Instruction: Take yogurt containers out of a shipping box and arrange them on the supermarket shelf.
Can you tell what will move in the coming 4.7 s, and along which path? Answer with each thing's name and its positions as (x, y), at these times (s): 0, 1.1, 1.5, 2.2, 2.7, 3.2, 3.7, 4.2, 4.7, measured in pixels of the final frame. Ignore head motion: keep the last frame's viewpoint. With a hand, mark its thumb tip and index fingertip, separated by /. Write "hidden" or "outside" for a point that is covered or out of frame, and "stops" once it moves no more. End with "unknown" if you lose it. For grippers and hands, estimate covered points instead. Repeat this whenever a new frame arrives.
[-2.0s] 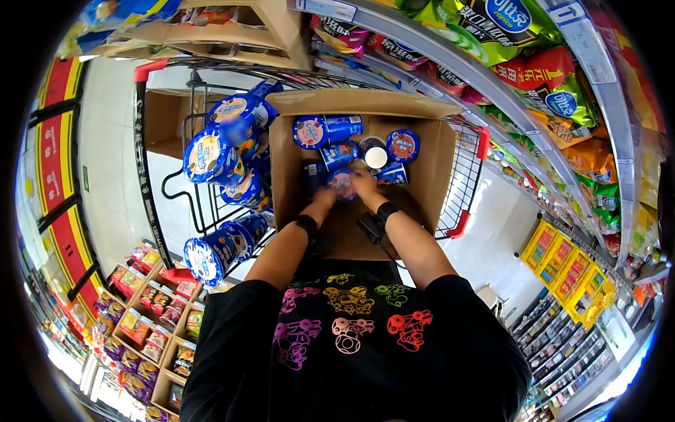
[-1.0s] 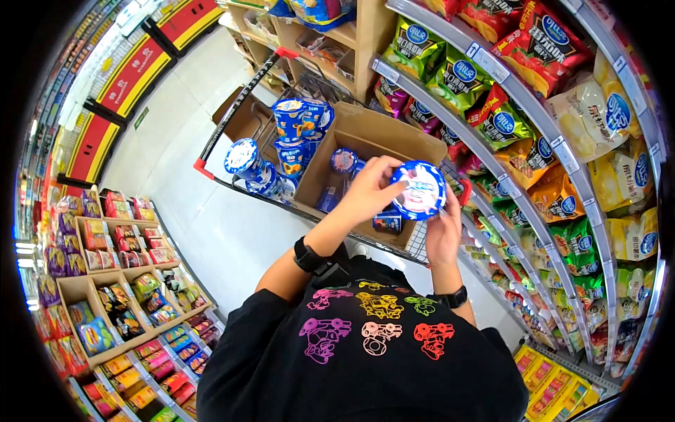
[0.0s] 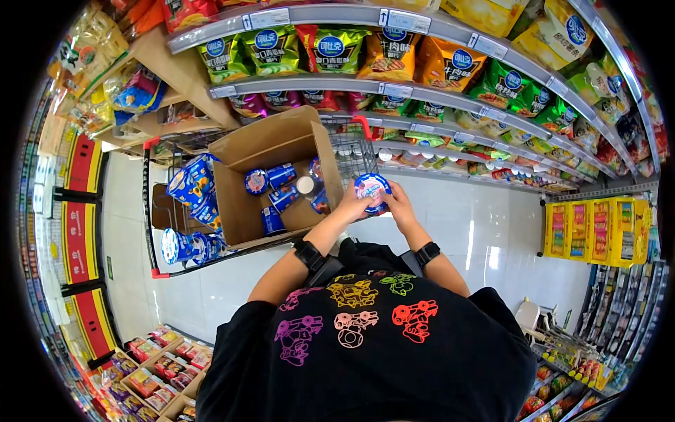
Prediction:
blue cup with pink lid: (371, 193) (367, 199) (368, 200) (331, 200) hidden hidden hidden hidden hidden
blue cup with dark red lid: (271, 219) (271, 219) (271, 219) (271, 219) (269, 219) (267, 218) (268, 220) (262, 210) (256, 203)
left hand: (373, 199)/(367, 184) (360, 185)/(371, 187) (361, 191)/(362, 186) (309, 173)/(321, 172) (259, 199)/(267, 202) (272, 234)/(271, 231) (272, 236)/(267, 226) (250, 219)/(254, 218) (249, 203)/(248, 202)
right hand: (382, 194)/(384, 182) (386, 201)/(386, 186) (391, 199)/(388, 188) (354, 163)/(353, 157) (265, 196)/(272, 194) (278, 220)/(285, 218) (267, 225)/(272, 221) (272, 219)/(273, 211) (268, 210)/(267, 198)

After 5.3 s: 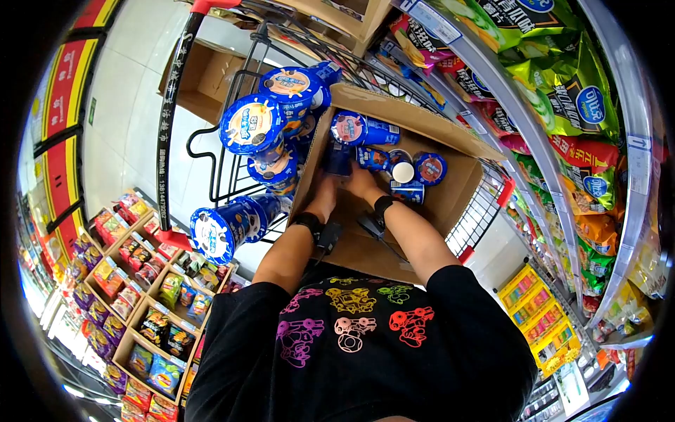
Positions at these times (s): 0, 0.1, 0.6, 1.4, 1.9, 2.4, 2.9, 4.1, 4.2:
blue cup with dark red lid: (337, 160) (338, 160) (335, 159) (331, 160) (329, 164) (338, 168) (333, 173) stops
blue cup with dark red lid: (372, 158) (372, 158) (371, 156) (373, 157) (370, 158) (356, 185) (353, 178) (454, 264) (467, 261)
left hand: (333, 174)/(333, 168) (336, 173)/(336, 167) (337, 171)/(338, 167) (334, 174)/(336, 173) (324, 180)/(325, 180) (336, 176)/(334, 177) (339, 181)/(339, 188) (459, 303)/(464, 269) (471, 299)/(476, 271)
right hand: (341, 180)/(351, 161) (341, 182)/(353, 160) (345, 165)/(348, 150) (346, 166)/(346, 153) (341, 169)/(343, 145) (345, 172)/(350, 161) (344, 190)/(363, 169) (489, 303)/(491, 278) (500, 295)/(490, 274)

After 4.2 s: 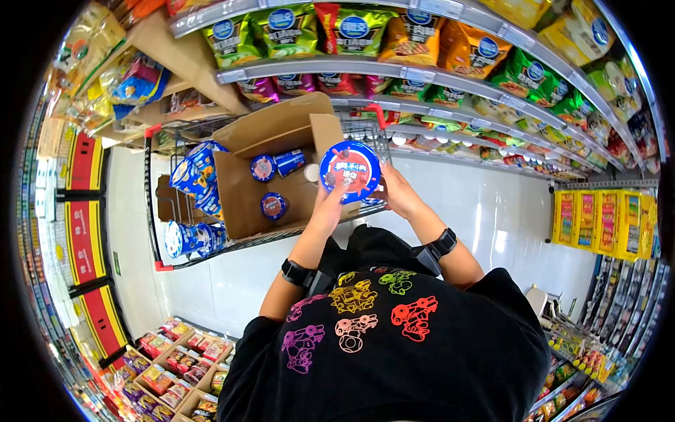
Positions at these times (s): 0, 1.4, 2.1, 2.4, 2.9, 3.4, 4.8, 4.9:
blue cup with dark red lid: (350, 171) (374, 185) stops
blue cup with pink lid: (290, 161) (290, 161) (291, 161) (294, 165) (289, 170) (307, 178) (362, 156) (362, 156)
left hand: (345, 180)/(337, 162) (309, 166)/(324, 163) (278, 185)/(288, 183) (278, 188)/(287, 186) (258, 174)/(267, 176) (262, 172)/(272, 152) (348, 176)/(350, 164) (326, 173)/(329, 163)
right hand: (381, 160)/(366, 158) (362, 154)/(361, 146) (278, 169)/(293, 152) (275, 174)/(291, 149) (265, 161)/(283, 154) (306, 165)/(302, 150) (382, 161)/(380, 155) (364, 161)/(360, 154)

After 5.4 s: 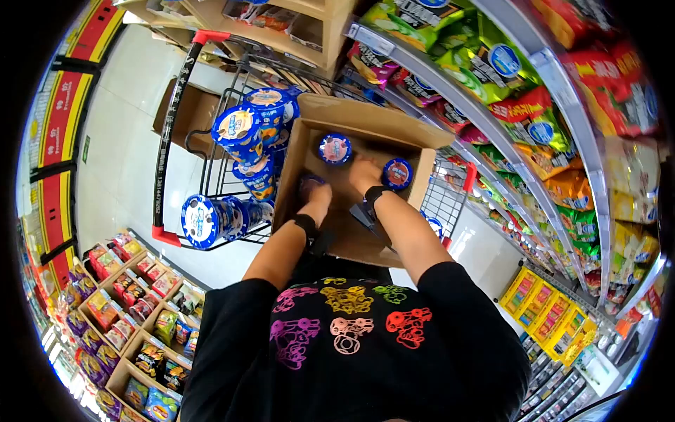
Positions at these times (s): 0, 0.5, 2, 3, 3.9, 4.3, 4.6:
blue cup with red lid and white base: (369, 181) (363, 176) (469, 260) (434, 234) stops
left hand: (324, 185)/(316, 183) (329, 185)/(318, 184) (469, 264)/(475, 246) (495, 274)/(508, 263) unknown
right hand: (357, 167)/(362, 162) (363, 181)/(364, 169) (488, 269)/(485, 238) (458, 232)/(456, 228) (378, 222)/(375, 206) (411, 218)/(413, 208) (385, 209)/(403, 200)

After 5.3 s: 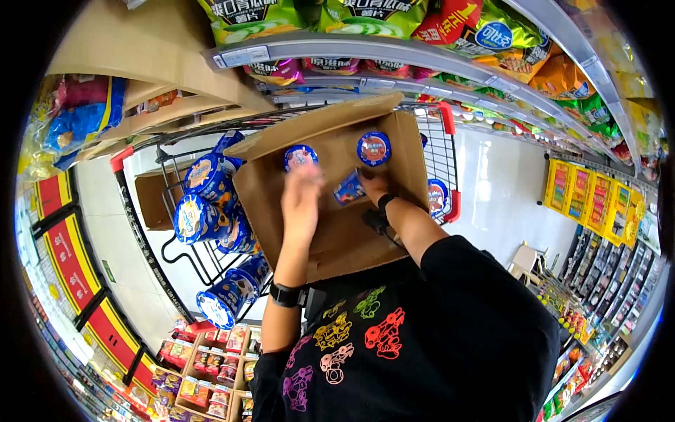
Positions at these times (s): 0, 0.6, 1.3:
blue cup with pink lid: (351, 188) (348, 181) (388, 265)
left hand: (314, 182)/(315, 170) (320, 201)/(317, 197) (356, 264)/(363, 217)
right hand: (358, 170)/(366, 167) (344, 189)/(361, 165) (399, 252)/(398, 190)

